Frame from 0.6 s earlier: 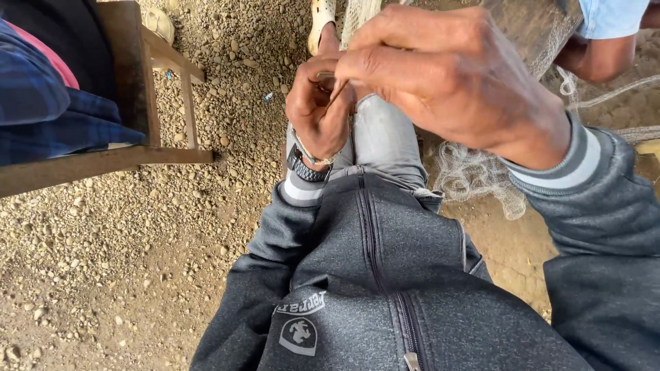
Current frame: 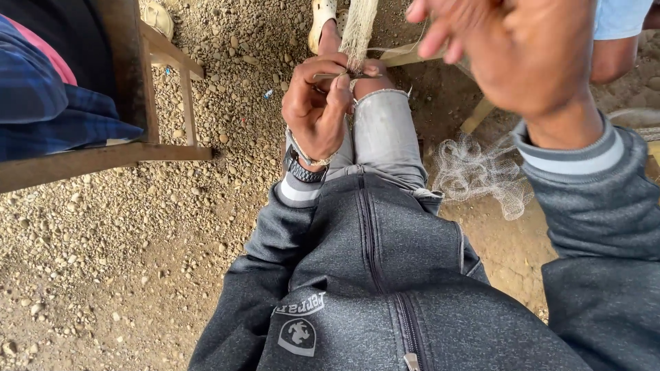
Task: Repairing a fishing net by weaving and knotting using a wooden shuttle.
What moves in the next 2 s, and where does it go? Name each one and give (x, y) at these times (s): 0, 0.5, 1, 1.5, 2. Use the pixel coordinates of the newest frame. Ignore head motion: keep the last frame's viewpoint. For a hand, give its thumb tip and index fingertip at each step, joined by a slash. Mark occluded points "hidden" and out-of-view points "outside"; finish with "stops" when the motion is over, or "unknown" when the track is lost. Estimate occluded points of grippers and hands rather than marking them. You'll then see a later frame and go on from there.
thin wooden netting shuttle: (355, 59) (365, 42) (369, 65) (366, 54) (366, 45)
right hand: outside/(433, 42) (382, 27)/(382, 39) (362, 48)/(381, 58) (373, 28)/(388, 52) (387, 25)/(385, 45)

